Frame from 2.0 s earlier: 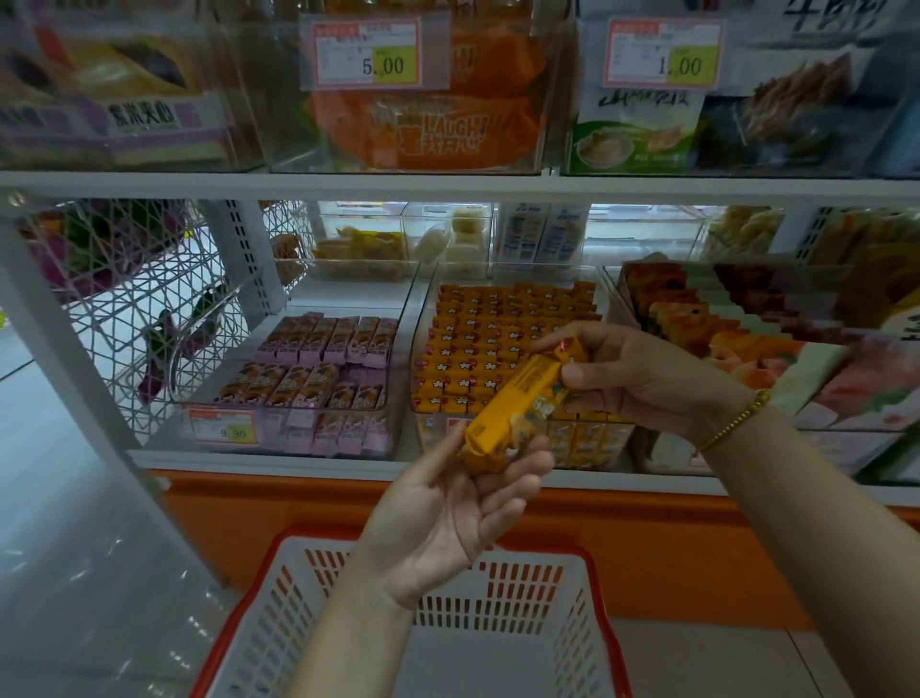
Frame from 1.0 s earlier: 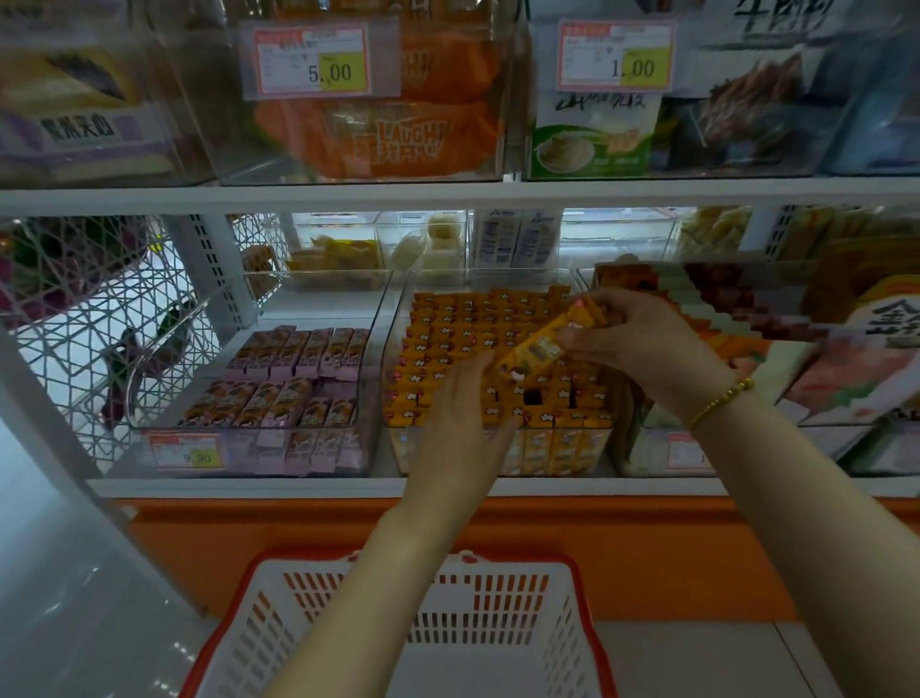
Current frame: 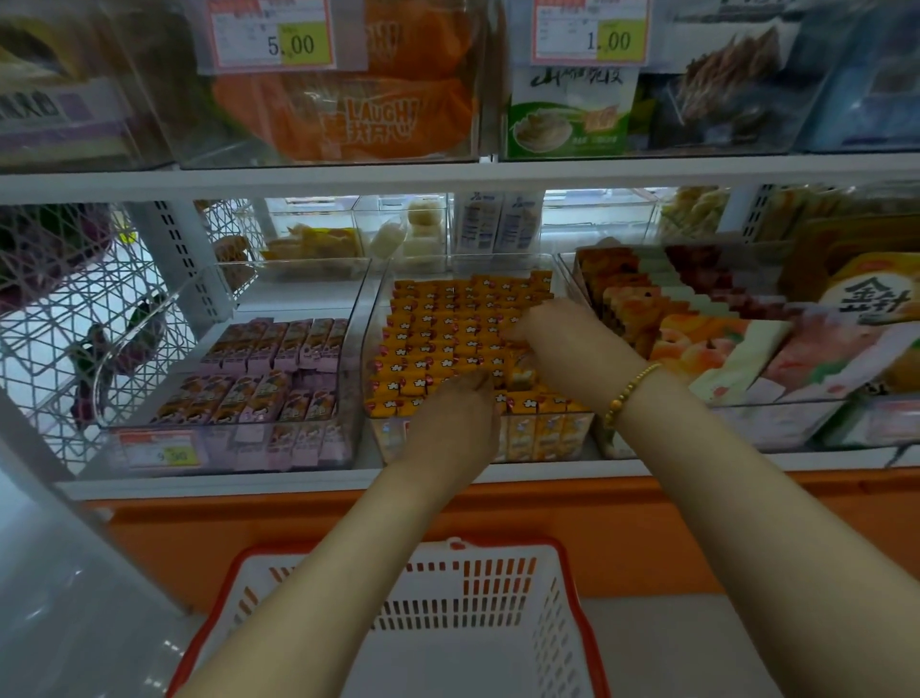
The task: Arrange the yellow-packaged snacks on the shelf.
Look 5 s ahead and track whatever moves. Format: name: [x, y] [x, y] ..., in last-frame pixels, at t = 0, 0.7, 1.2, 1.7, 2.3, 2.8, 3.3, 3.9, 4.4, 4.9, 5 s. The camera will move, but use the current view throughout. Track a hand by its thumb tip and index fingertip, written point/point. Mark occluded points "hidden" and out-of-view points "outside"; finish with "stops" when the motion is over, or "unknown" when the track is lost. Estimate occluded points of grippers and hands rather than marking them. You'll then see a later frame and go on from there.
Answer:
yellow snack bar packet: [520, 367] [492, 377] hidden hidden hidden hidden hidden hidden hidden hidden hidden
yellow snack bar packet: hidden hidden [494, 362] [520, 361] [486, 444] [468, 453] [432, 360] [506, 327] [495, 358] [489, 368] [486, 369]
left hand: [501, 392]/[493, 357] [461, 427]/[462, 360] [470, 423]/[459, 359] [483, 404]/[484, 403] [416, 483]/[429, 500] [420, 463]/[489, 503] [438, 400]/[413, 375] [465, 374]/[470, 360] [464, 374]/[461, 367] [445, 400]/[447, 350] [443, 415]/[449, 358]
right hand: [530, 346]/[513, 347] [485, 368]/[501, 374] [510, 345]/[503, 324] [560, 318]/[557, 327] [551, 358]/[538, 394] [519, 435]/[485, 406] [444, 324]/[443, 347] [505, 308]/[507, 288] [486, 352]/[484, 340] [477, 359]/[480, 356] [464, 358]/[472, 354]

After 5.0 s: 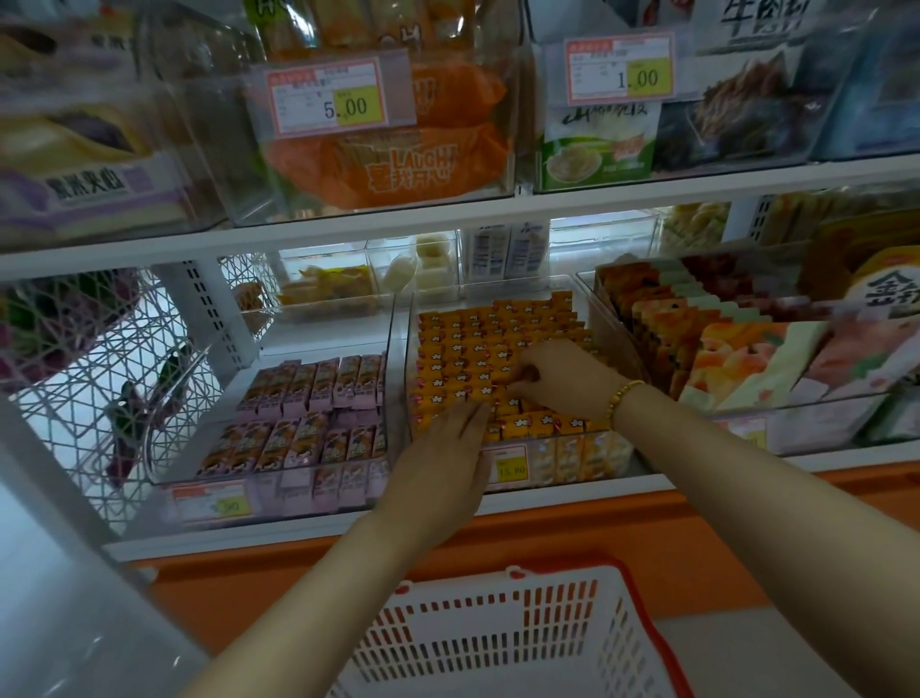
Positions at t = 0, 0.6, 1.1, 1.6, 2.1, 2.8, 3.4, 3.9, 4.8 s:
yellow snack bar packet: hidden [508, 392] [505, 342] [479, 403] [484, 414] [508, 415] [481, 340] [518, 358] [504, 400]
left hand: [494, 441]/[492, 385] [501, 445]/[488, 392] [484, 404]/[485, 412] [445, 465]/[464, 475] [440, 468]/[471, 481] [496, 444]/[531, 449] [480, 404]/[456, 363] [488, 445]/[484, 384] [479, 452]/[471, 394]
right hand: [505, 383]/[509, 378] [524, 377]/[516, 376] [536, 293]/[537, 297] [517, 339]/[500, 358] [501, 372]/[492, 380] [536, 394]/[520, 371] [478, 336]/[480, 309] [518, 356]/[510, 317] [498, 384]/[494, 393]

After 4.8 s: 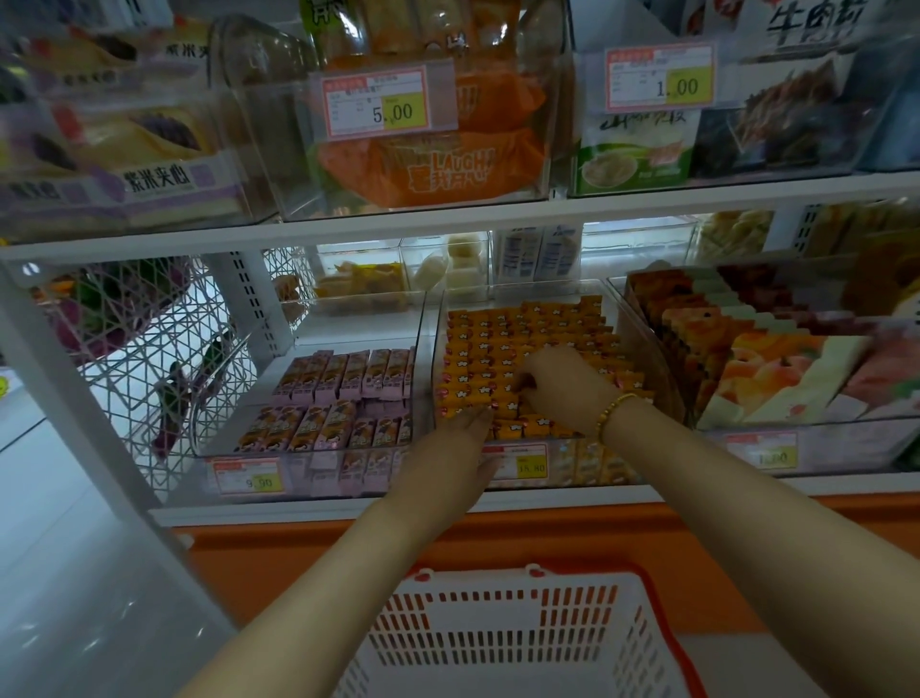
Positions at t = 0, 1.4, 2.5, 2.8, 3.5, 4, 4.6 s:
yellow snack bar packet: hidden [513, 364] [507, 393] [495, 390] [490, 365] [507, 345] [513, 370]
left hand: [501, 448]/[495, 392] [495, 429]/[503, 440] [452, 444]/[501, 471] [474, 408]/[540, 444] [489, 418]/[461, 378] [482, 420]/[467, 357] [501, 456]/[499, 397]
right hand: [523, 383]/[518, 392] [543, 315]/[550, 322] [520, 364]/[503, 367] [518, 383]/[495, 361] [523, 313]/[506, 343] [512, 330]/[515, 317] [505, 356]/[497, 323]

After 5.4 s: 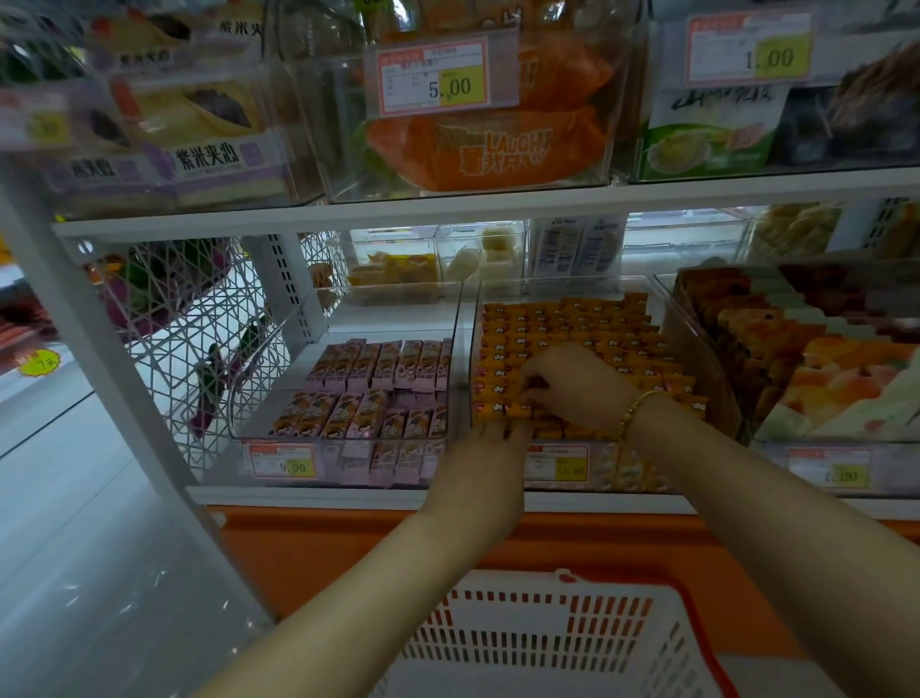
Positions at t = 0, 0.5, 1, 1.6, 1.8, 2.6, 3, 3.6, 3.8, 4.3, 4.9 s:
yellow snack bar packet: hidden [518, 391] [524, 386] [533, 370] [530, 378] [537, 373] [551, 381] [507, 372] [516, 342] [530, 363] [511, 403]
left hand: [504, 465]/[529, 409] [512, 458]/[527, 402] [514, 449]/[511, 397] [513, 426]/[513, 441] [500, 432]/[502, 447] [477, 399]/[519, 433] [505, 397]/[566, 430] [488, 409]/[483, 345] [471, 406]/[444, 338] [461, 421]/[459, 380] [458, 420]/[453, 374]
right hand: [520, 392]/[520, 391] [530, 378]/[527, 378] [545, 359]/[534, 359] [565, 315]/[560, 329] [565, 319]/[556, 332] [560, 356]/[541, 338] [585, 386]/[574, 343] [531, 322]/[525, 342] [530, 323]/[532, 318] [520, 346]/[522, 309] [509, 389]/[504, 395]

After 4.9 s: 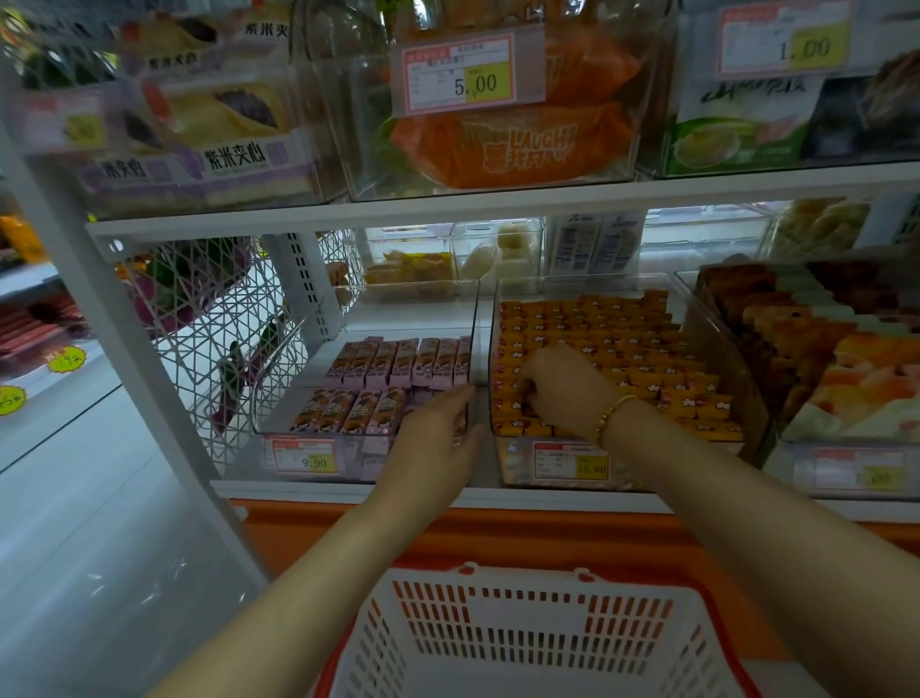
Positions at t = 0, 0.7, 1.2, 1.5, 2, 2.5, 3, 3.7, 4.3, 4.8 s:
yellow snack bar packet: hidden hidden [511, 390] [508, 384] [525, 351] [522, 367] [523, 368] [528, 380] [494, 379] [526, 340]
left hand: [478, 417]/[472, 371] [474, 421]/[474, 373] [472, 420]/[472, 376] [471, 420]/[471, 374] [500, 407]/[500, 405] [484, 432]/[496, 430] [480, 430]/[493, 429] [490, 408]/[535, 426] [498, 414]/[492, 411] [479, 416]/[461, 383]
right hand: [528, 387]/[522, 393] [514, 376]/[513, 373] [526, 374]/[514, 355] [529, 380]/[508, 340] [549, 293]/[554, 309] [556, 312]/[555, 326] [581, 283]/[555, 325] [554, 378]/[531, 343] [523, 310]/[514, 328] [543, 303]/[536, 304]

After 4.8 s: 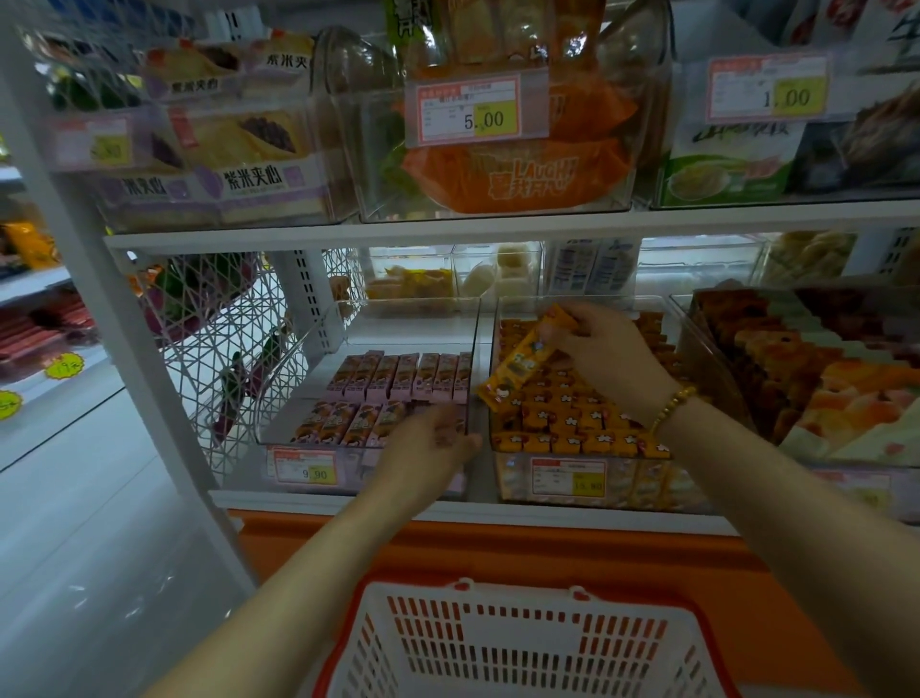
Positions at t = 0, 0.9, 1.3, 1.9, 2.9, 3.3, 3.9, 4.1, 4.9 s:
yellow snack bar packet: [526, 358] [509, 394] hidden hidden hidden hidden hidden hidden hidden
yellow snack bar packet: hidden hidden [507, 386] [522, 327] [532, 387] [535, 391] [541, 397] [532, 404] [550, 332]
left hand: [479, 432]/[462, 399] [464, 434]/[492, 412] [467, 442]/[482, 408] [476, 416]/[460, 381] [491, 448]/[499, 447] [487, 432]/[508, 445] [501, 400]/[542, 423] [511, 408]/[564, 437] [475, 412]/[455, 377]
right hand: [542, 323]/[536, 324] [506, 378]/[506, 387] [509, 385]/[509, 385] [540, 284]/[540, 293] [566, 325]/[551, 335] [552, 361]/[545, 351] [568, 392]/[550, 360] [557, 392]/[547, 365] [559, 322]/[560, 310]

